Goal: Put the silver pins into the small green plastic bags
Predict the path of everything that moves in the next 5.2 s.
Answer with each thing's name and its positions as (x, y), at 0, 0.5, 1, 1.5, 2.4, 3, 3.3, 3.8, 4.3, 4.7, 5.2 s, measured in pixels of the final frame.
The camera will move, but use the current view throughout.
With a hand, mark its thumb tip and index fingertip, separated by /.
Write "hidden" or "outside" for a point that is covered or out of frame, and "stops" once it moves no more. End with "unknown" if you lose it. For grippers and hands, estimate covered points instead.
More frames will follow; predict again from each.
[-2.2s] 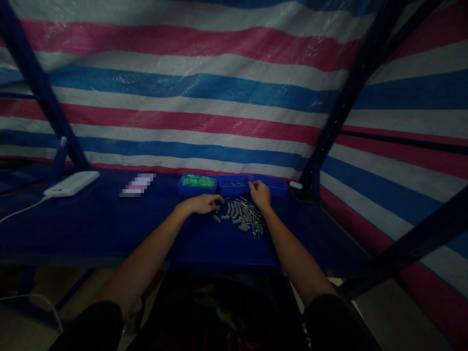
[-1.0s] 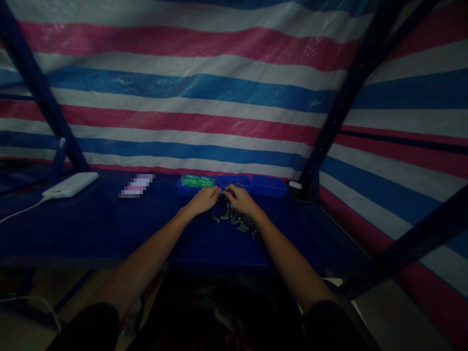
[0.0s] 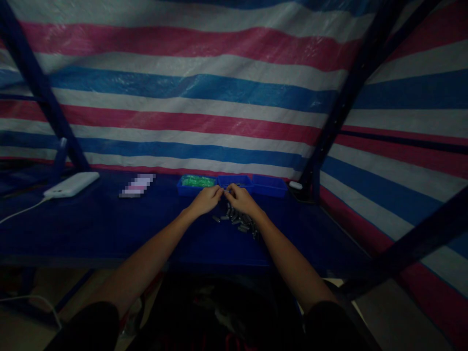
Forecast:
left hand: (223, 190)/(221, 198) (226, 193)/(227, 193) (223, 187)/(221, 198) (227, 191)/(227, 193) (226, 189)/(226, 190) (223, 186)/(223, 193) (224, 188)/(225, 189) (222, 185)/(220, 194) (225, 189)/(225, 188) (223, 187)/(222, 195) (227, 191)/(227, 189)
right hand: (225, 193)/(225, 193) (227, 188)/(229, 197) (226, 193)/(225, 191) (229, 187)/(231, 196) (229, 187)/(229, 194) (227, 188)/(227, 192) (228, 187)/(229, 195) (225, 191)/(225, 189) (227, 187)/(228, 194) (226, 191)/(225, 189) (231, 185)/(233, 195)

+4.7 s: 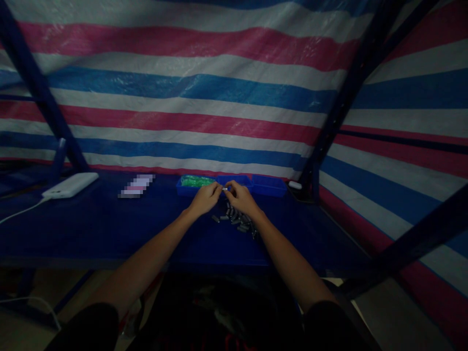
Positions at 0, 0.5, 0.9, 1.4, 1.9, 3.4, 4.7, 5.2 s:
left hand: (223, 187)/(221, 195) (227, 191)/(226, 189) (222, 186)/(222, 192) (227, 191)/(226, 187) (223, 187)/(222, 194) (224, 185)/(225, 188) stops
right hand: (226, 191)/(224, 189) (230, 185)/(232, 195) (227, 192)/(226, 187) (229, 186)/(233, 196) (226, 189)/(225, 187) (220, 197)/(224, 195) (226, 188)/(226, 193) (228, 187)/(229, 195)

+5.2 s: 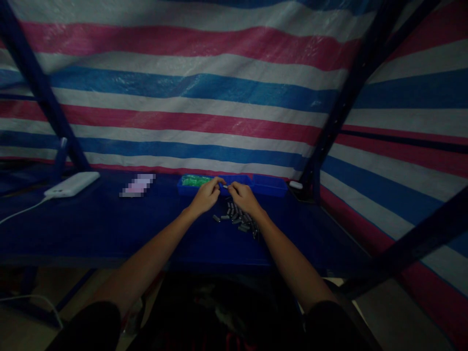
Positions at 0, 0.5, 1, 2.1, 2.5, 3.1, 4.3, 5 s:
short silver metal cylinder: (225, 186) (227, 189) (227, 186) (227, 188) (226, 186) (224, 188) (227, 187) (248, 184)
left hand: (217, 191)/(226, 186) (224, 194)/(228, 189) (225, 187)/(225, 193) (224, 185)/(220, 196) (225, 186)/(222, 197) (222, 185)/(220, 195) (224, 187)/(222, 196) (229, 201)/(229, 204)
right hand: (229, 187)/(230, 195) (230, 186)/(231, 196) (227, 190)/(225, 185) (226, 190)/(225, 190) (227, 187)/(231, 196) (225, 190)/(224, 191) (228, 188)/(228, 191) (248, 185)/(248, 185)

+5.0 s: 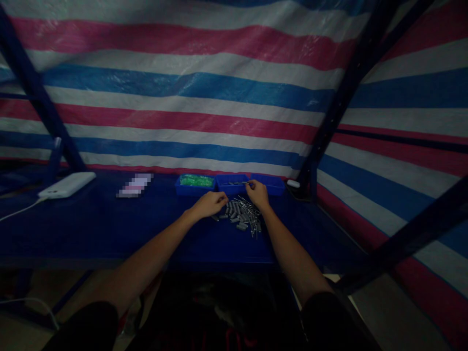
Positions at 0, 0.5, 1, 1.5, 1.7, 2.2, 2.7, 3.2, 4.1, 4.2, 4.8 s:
left hand: (227, 200)/(227, 204) (223, 202)/(223, 198) (223, 198)/(222, 198) (222, 198)/(222, 199) (225, 196)/(226, 198) (225, 195)/(225, 198) (227, 198)/(228, 198) (225, 193)/(226, 194) stops
right hand: (246, 184)/(246, 184) (246, 184)/(246, 185) (234, 189)/(234, 189) (232, 193)/(229, 191) (232, 193)/(230, 191) (233, 193)/(233, 194) (233, 188)/(237, 196) (233, 185)/(233, 191) (229, 183)/(224, 182) stops

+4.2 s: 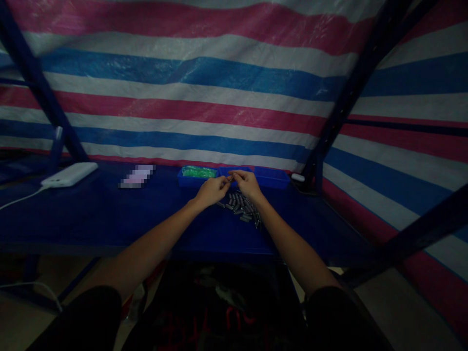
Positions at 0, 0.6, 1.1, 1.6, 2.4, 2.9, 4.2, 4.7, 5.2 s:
left hand: (229, 185)/(228, 187) (228, 182)/(227, 188) (225, 177)/(228, 183) (227, 176)/(228, 180) (228, 181)/(234, 181) (228, 181)/(232, 182) (227, 178)/(228, 176) (228, 176)/(228, 175) (226, 175)/(226, 179)
right hand: (232, 174)/(226, 173) (232, 174)/(224, 172) (233, 173)/(226, 171) (233, 173)/(231, 178) (238, 168)/(237, 179) (237, 175)/(237, 182) (232, 175)/(232, 178) stops

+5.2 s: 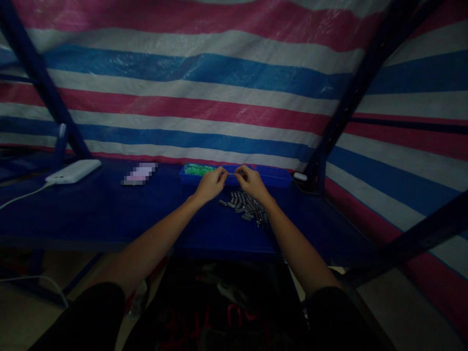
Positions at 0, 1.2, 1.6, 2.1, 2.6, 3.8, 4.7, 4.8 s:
left hand: (228, 174)/(228, 178) (229, 175)/(229, 175) (230, 175)/(230, 174) (226, 173)/(226, 173) (225, 175)/(225, 175) (223, 177)/(224, 185) (221, 198)/(224, 199) (223, 193)/(224, 195)
right hand: (236, 175)/(234, 175) (235, 173)/(235, 176) (235, 173)/(234, 176) (234, 172)/(232, 177) (233, 172)/(231, 177) (233, 177)/(231, 183) (260, 170)/(262, 167) (248, 173)/(246, 170)

